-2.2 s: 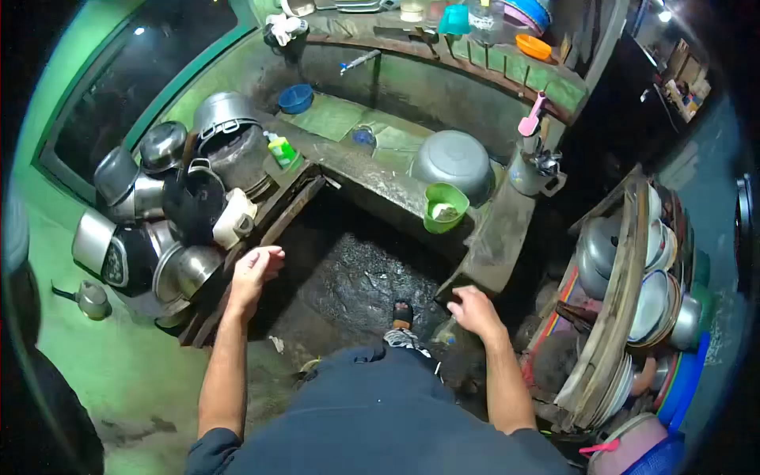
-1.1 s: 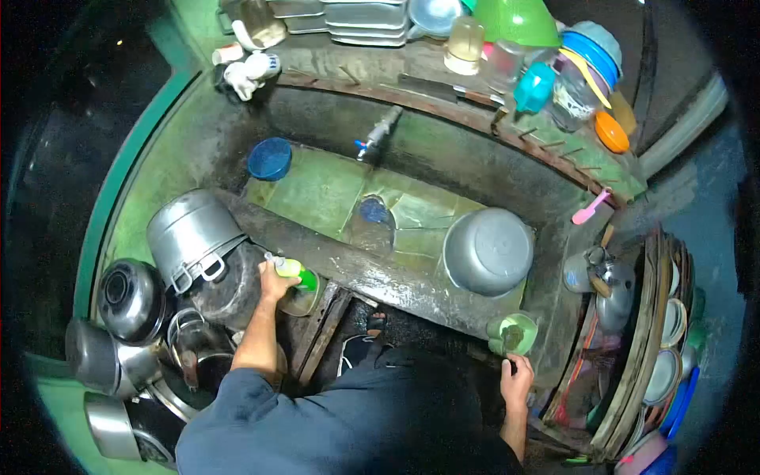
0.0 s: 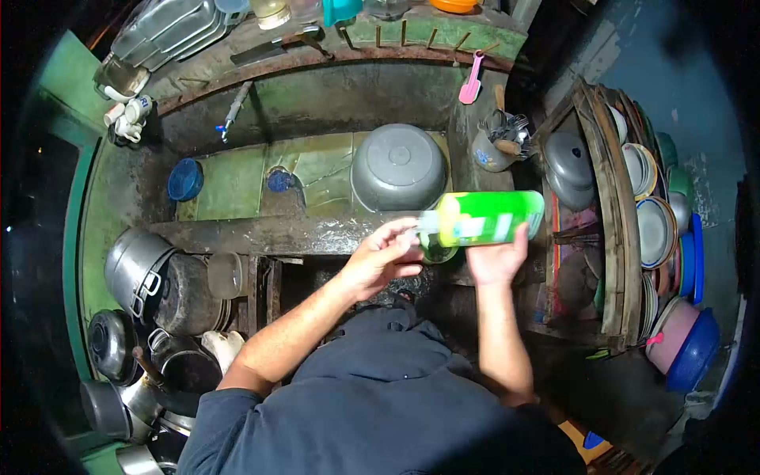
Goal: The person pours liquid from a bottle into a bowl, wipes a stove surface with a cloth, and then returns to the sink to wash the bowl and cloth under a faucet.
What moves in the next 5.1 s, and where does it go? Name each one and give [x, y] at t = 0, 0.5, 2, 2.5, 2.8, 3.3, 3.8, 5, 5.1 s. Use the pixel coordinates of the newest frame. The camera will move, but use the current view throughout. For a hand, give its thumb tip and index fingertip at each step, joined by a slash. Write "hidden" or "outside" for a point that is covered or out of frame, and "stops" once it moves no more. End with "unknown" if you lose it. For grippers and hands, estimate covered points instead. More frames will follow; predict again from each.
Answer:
green plastic scoop bowl: [437, 249] [437, 249] [437, 249] [430, 234] [437, 235] [331, 176] [250, 152] [238, 158] [242, 161]
green dish soap bottle: [484, 218] [515, 244] [475, 216] [291, 243] [211, 282] [219, 278] stops
dark green scouring cloth: [434, 240] [440, 243] [440, 243] [435, 243] [432, 242] [322, 175] [242, 149] hidden hidden
left hand: [409, 241]/[415, 225] [304, 271]/[306, 268] [392, 279]/[389, 238] [287, 263]/[249, 245] [207, 276]/[185, 283] [189, 230]/[169, 227] [218, 130]/[214, 131] [228, 169]/[220, 161] [228, 170]/[222, 160]
right hand: [529, 225]/[507, 200] [532, 249]/[542, 230] [510, 217]/[494, 206] [400, 264]/[410, 244] [432, 273]/[438, 244] [328, 198]/[333, 188] [250, 168]/[254, 156] [234, 172]/[227, 159] [229, 168]/[228, 156]

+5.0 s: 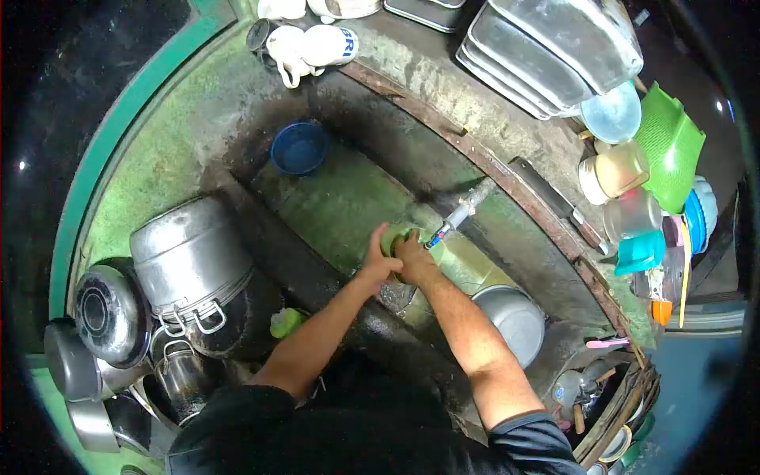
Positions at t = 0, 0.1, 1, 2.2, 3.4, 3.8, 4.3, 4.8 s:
green plastic scoop bowl: [407, 242] [408, 247] [421, 251] [422, 245] [414, 244] [422, 246] stops
left hand: [398, 265]/[386, 226] [395, 262]/[387, 224] [408, 234]/[401, 227] [401, 229]/[398, 220] [397, 226]/[395, 223] [409, 233]/[409, 231] [405, 227]/[401, 220] [405, 222]/[405, 221]
right hand: [398, 267]/[399, 238] [394, 254]/[401, 235] [410, 270]/[414, 250] [414, 254]/[420, 249] [423, 266]/[420, 243] [409, 243]/[411, 239] [408, 242]/[417, 232] [402, 266]/[406, 261]

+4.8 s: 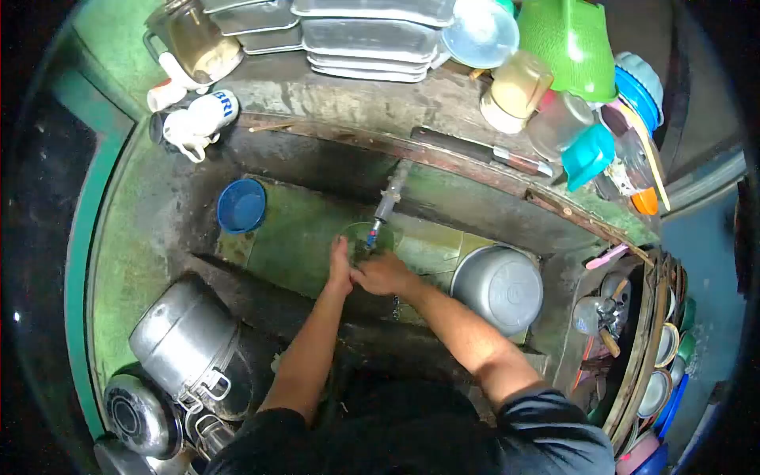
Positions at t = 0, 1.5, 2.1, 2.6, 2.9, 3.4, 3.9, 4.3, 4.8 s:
green plastic scoop bowl: [367, 245] [530, 389] [480, 468] outside outside outside outside outside outside
dark green scouring cloth: [362, 253] [524, 393] hidden hidden hidden hidden hidden hidden outside
blue faucet handle: [372, 236] [357, 225] [355, 223] hidden hidden hidden hidden hidden hidden
left hand: [343, 234]/[347, 232] [353, 228]/[354, 214] [347, 219]/[329, 204] [529, 436]/[537, 423] outside unknown
right hand: [359, 274]/[363, 268] [507, 405]/[508, 405] [462, 468]/[460, 470] outside outside outside outside outside outside

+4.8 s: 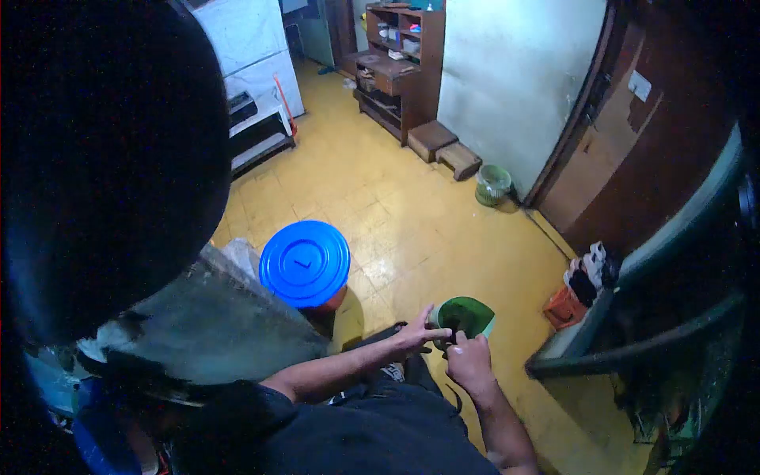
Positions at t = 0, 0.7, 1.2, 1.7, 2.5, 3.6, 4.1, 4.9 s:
green plastic scoop bowl: [463, 322] [440, 183] [368, 134] [317, 111] [254, 110] [199, 120] [195, 122] [192, 121]
dark green scouring cloth: [452, 325] hidden hidden hidden [250, 115] [213, 109] [221, 106] [222, 106]
left hand: [447, 333]/[432, 309] [429, 183]/[418, 181] [366, 134]/[352, 146] [313, 112]/[301, 126] [251, 109]/[247, 120] [197, 118]/[197, 123] [196, 119]/[195, 122] [189, 117]/[191, 124]
right hand: [449, 359]/[453, 354] [432, 198]/[437, 196] [370, 141]/[368, 139] [319, 128]/[314, 125] [253, 114]/[249, 116] [212, 113]/[211, 110] [220, 109]/[220, 106] [222, 110]/[222, 106]

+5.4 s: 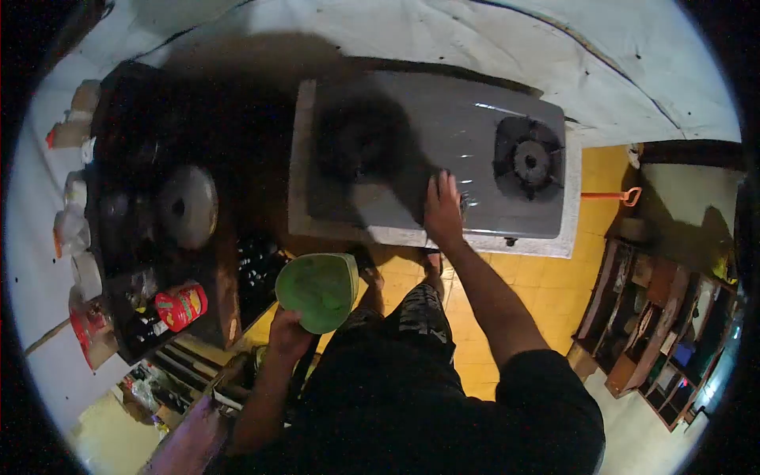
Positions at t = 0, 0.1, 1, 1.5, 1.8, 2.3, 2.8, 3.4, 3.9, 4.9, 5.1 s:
green plastic scoop bowl: [317, 291] [302, 303] [264, 324] [301, 300] [349, 272] [377, 243] [378, 240] [322, 266] [257, 262] [251, 280] [264, 277]
dark green scouring cloth: [441, 182] [413, 173] [323, 209] [520, 211] [554, 210] [539, 107] [469, 86] [370, 72] [424, 73] [382, 204] [494, 217]
left hand: [298, 318]/[309, 282] [286, 327]/[295, 295] [250, 346]/[260, 318] [282, 326]/[288, 293] [327, 298]/[336, 265] [365, 268]/[363, 240] [365, 262]/[367, 234] [311, 294]/[310, 266] [246, 287]/[251, 265] [234, 305]/[243, 280] [247, 304]/[256, 276]
right hand: [432, 208]/[437, 186] [397, 204]/[403, 184] [323, 230]/[314, 209] [520, 217]/[534, 204] [563, 210]/[569, 202] [534, 107]/[536, 108] [515, 107]/[520, 107] [368, 76]/[368, 70] [415, 79]/[422, 73] [379, 216]/[384, 214] [495, 222]/[500, 223]

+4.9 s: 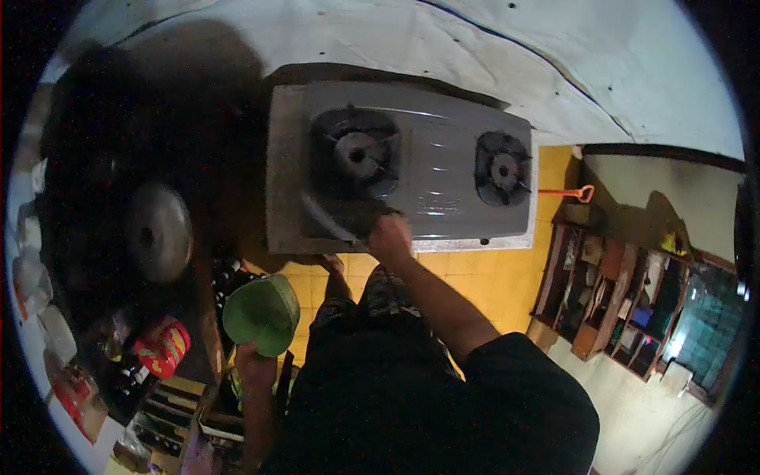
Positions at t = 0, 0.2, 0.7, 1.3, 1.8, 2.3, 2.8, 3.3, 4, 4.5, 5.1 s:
green plastic scoop bowl: [261, 315] [283, 311] [372, 314] [342, 429] outside outside outside outside outside outside outside
dark green scouring cloth: [378, 218] [472, 221] [479, 221] [359, 454] [336, 460] outside outside outside [267, 465] [254, 467] [323, 468]
left hand: [252, 346]/[249, 315] [275, 344]/[269, 310] [367, 348]/[355, 317] [364, 441]/[337, 430] outside outside outside outside outside outside outside/[324, 473]
right hand: [375, 230]/[380, 228] [474, 225]/[477, 225] [483, 223]/[485, 219] [356, 461]/[334, 454] [348, 459]/[339, 457] outside outside outside [268, 465]/[266, 466] [263, 466]/[262, 466] [326, 466]/[326, 467]

